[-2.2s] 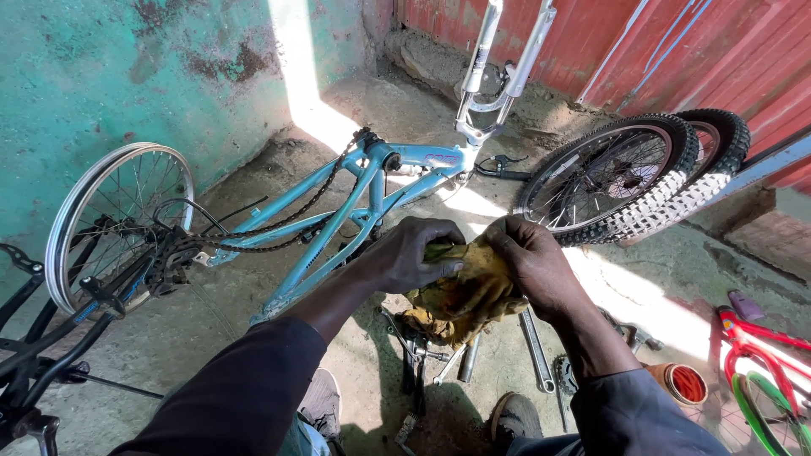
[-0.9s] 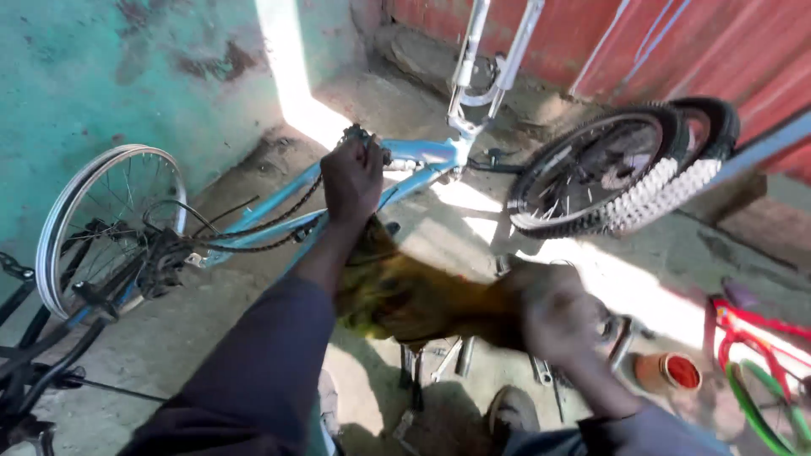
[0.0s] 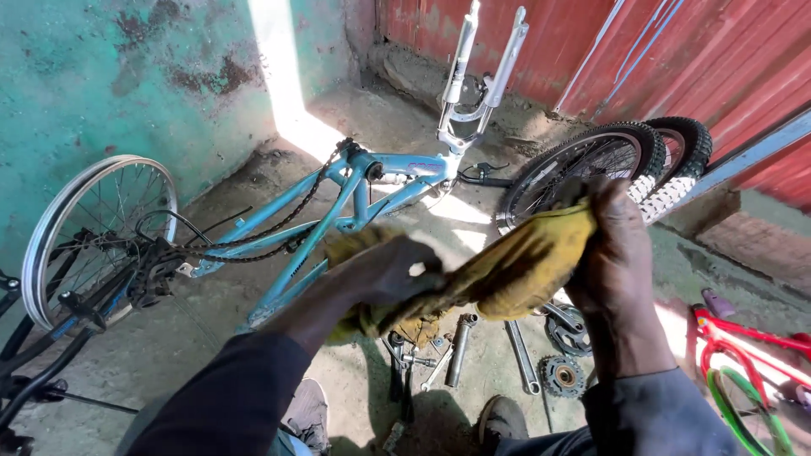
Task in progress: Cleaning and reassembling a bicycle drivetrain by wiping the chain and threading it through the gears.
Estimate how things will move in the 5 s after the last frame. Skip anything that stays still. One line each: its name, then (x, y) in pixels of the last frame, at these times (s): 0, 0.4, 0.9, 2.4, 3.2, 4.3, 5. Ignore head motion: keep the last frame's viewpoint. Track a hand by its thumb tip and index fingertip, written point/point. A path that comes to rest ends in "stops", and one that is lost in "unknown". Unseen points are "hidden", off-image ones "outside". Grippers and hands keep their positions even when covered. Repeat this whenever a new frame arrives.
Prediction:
large stained yellow rag: (475, 276) (469, 312) (417, 306) (454, 293) (365, 325) stops
torn yellow cloth strip: hidden hidden hidden hidden (392, 282) (579, 328) (534, 256)
left hand: (436, 275)/(444, 262) (433, 258)/(435, 276) (421, 252)/(424, 268) (428, 290)/(424, 291) (428, 222)/(414, 250) (344, 273)/(340, 280) (438, 273)/(443, 277)
right hand: (637, 180)/(597, 206) (545, 270)/(549, 252) (448, 275)/(448, 293) (662, 183)/(620, 204) (432, 265)/(428, 263) unknown

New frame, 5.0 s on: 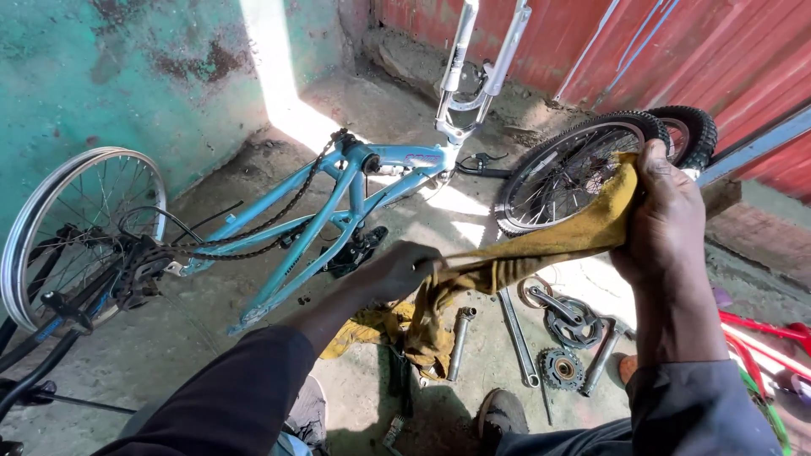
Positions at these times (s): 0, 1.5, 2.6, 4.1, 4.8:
torn yellow cloth strip: (532, 251) (383, 404) (431, 323) (377, 261) (367, 278)
left hand: (434, 268)/(440, 272) (382, 247)/(375, 253) (410, 266)/(412, 258) (364, 189)/(350, 209) (377, 208)/(374, 240)
right hand: (658, 147)/(625, 168) (443, 266)/(423, 278) (428, 287)/(430, 251) (461, 270)/(458, 261) (404, 270)/(393, 264)

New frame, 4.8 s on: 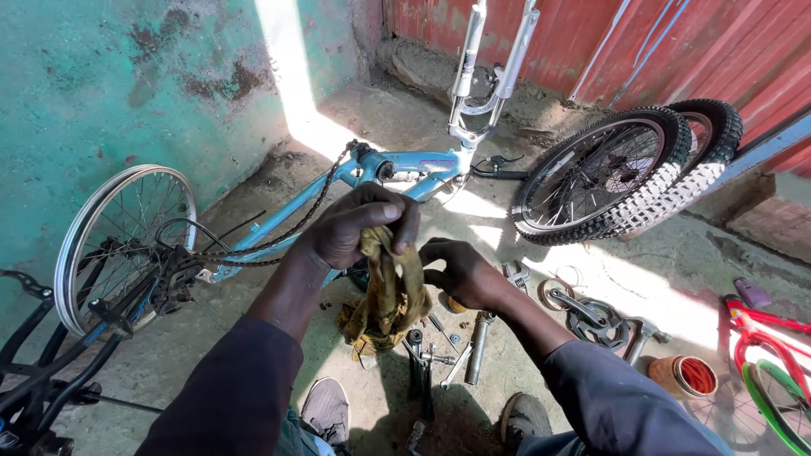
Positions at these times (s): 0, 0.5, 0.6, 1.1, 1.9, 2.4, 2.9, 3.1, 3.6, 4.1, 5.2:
torn yellow cloth strip: (390, 276) (386, 283) (391, 279) (437, 258) (456, 253) (406, 265) (413, 256) (432, 260) (438, 282) (440, 290) (417, 283)
left hand: (399, 209)/(397, 239) (390, 193)/(389, 222) (377, 186)/(375, 216) (388, 227)/(393, 220) (415, 216)/(412, 222) (426, 199)/(398, 234) (405, 231)/(394, 235) (391, 241)/(394, 231) (412, 250)/(418, 242) (425, 265)/(430, 251) (444, 243)/(445, 240)
right hand: (426, 271)/(415, 265) (416, 275)/(407, 266) (433, 264)/(431, 264) (468, 253)/(478, 237) (492, 231)/(497, 209) (438, 261)/(436, 251) (447, 241)/(443, 242) (456, 244)/(454, 241) (459, 272)/(466, 269) (462, 256)/(460, 257) (447, 259)/(450, 253)

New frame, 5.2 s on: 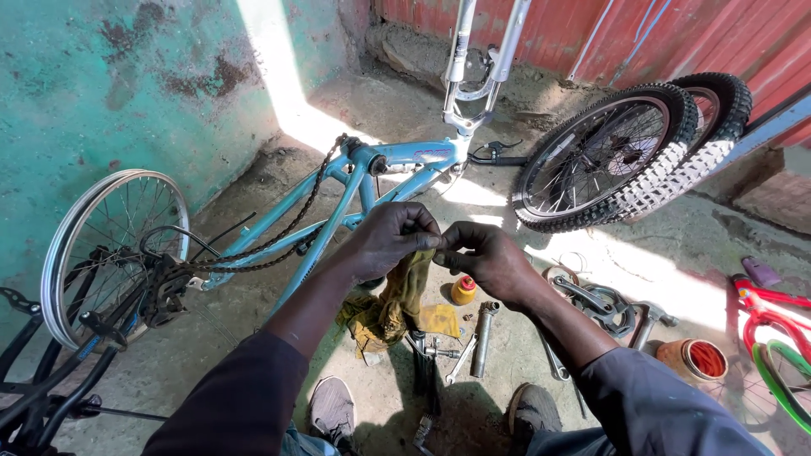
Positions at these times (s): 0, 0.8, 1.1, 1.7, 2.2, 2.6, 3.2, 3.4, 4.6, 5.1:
large stained yellow rag: (373, 324) (373, 324) (373, 324) (373, 324) (373, 324) (373, 324) (373, 324) (400, 338) (422, 191) (457, 211)
torn yellow cloth strip: (411, 281) (441, 287) (427, 283) (423, 275) (396, 283) (392, 327) (438, 389) stops
left hand: (436, 241)/(437, 237) (433, 242)/(431, 252) (435, 222)/(436, 239) (440, 207)/(429, 236) (395, 173)/(396, 192) (391, 185)/(374, 181) (421, 139)/(420, 166) (387, 67)/(394, 97) (368, 151)/(392, 132) (464, 230)/(459, 189)
right hand: (440, 258)/(443, 251) (455, 249)/(460, 256) (447, 262)/(455, 259) (443, 242)/(445, 258) (418, 303)/(426, 302) (374, 360)/(396, 397) (439, 340)/(467, 299) (408, 325)/(429, 313) (406, 305)/(432, 257) (474, 213)/(468, 196)

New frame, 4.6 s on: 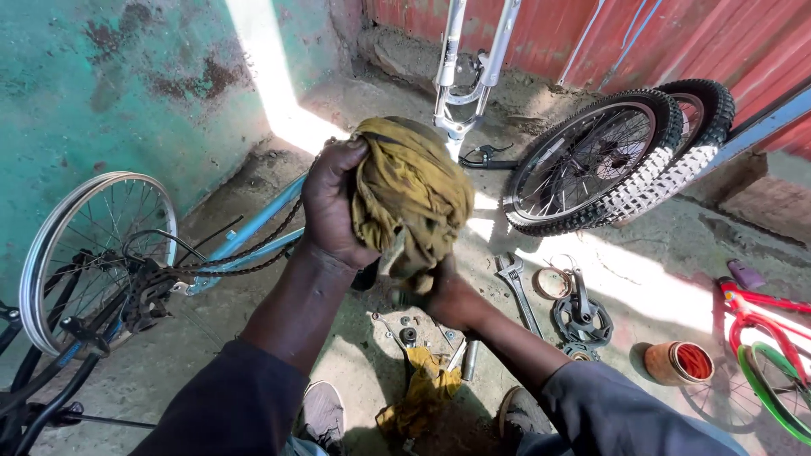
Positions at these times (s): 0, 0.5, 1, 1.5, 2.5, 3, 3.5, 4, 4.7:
large stained yellow rag: (408, 193) (441, 213) (381, 141) (740, 232) hidden hidden hidden hidden hidden
torn yellow cloth strip: (418, 395) (418, 395) (418, 395) (418, 395) (412, 400) (403, 357) (410, 205) (382, 328) (382, 328)
light blue bicycle frame with white fork: (272, 222) (272, 222) (272, 222) (272, 222) (272, 222) (272, 222) (272, 222) (272, 222) (339, 171)
left hand: (350, 152)/(375, 133) (449, 231)/(444, 190) (380, 123)/(378, 124) (502, 231)/(494, 206) (416, 257)/(406, 237) (349, 295)/(350, 271) (390, 165)/(400, 182) (333, 240)/(335, 232) (348, 210)/(327, 221)
right hand: (392, 307)/(419, 258) (458, 214)/(452, 197) (483, 170)/(476, 158) (683, 265)/(714, 220) (430, 367)/(423, 368) (398, 318)/(390, 325) (400, 215)/(406, 196) (378, 178)/(384, 187) (367, 147)/(367, 169)

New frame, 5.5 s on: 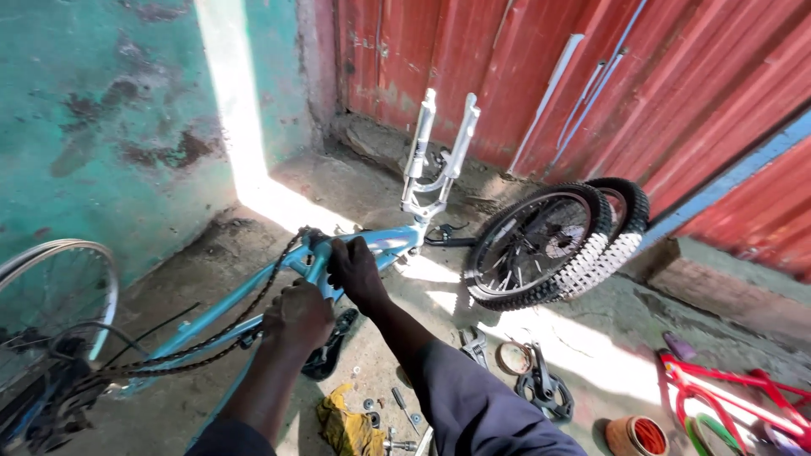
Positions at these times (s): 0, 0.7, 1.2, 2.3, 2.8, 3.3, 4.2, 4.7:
light blue bicycle frame with white fork: (319, 261) (318, 264) (330, 255) (320, 259) (314, 268) (324, 273) (315, 271) (309, 276)
bicycle wheel with knobby tire: (537, 246) (537, 246) (537, 247) (576, 304) stops
bicycle wheel with knobby tire: (617, 222) (617, 222) (611, 211) (590, 218) stops
left hand: (326, 306)/(290, 289) (320, 319)/(272, 283) (475, 367)/(466, 348) (300, 318)/(299, 309) (269, 341)/(260, 337) (294, 329)/(283, 331) (305, 299)/(280, 295) (285, 342)/(268, 320)
right hand: (334, 236)/(340, 255) (560, 251)/(613, 289) (577, 250)/(593, 252) (485, 159)/(489, 167) (484, 130)/(489, 128) (493, 142)/(506, 135) (342, 255)/(328, 278) (310, 278)/(331, 274)

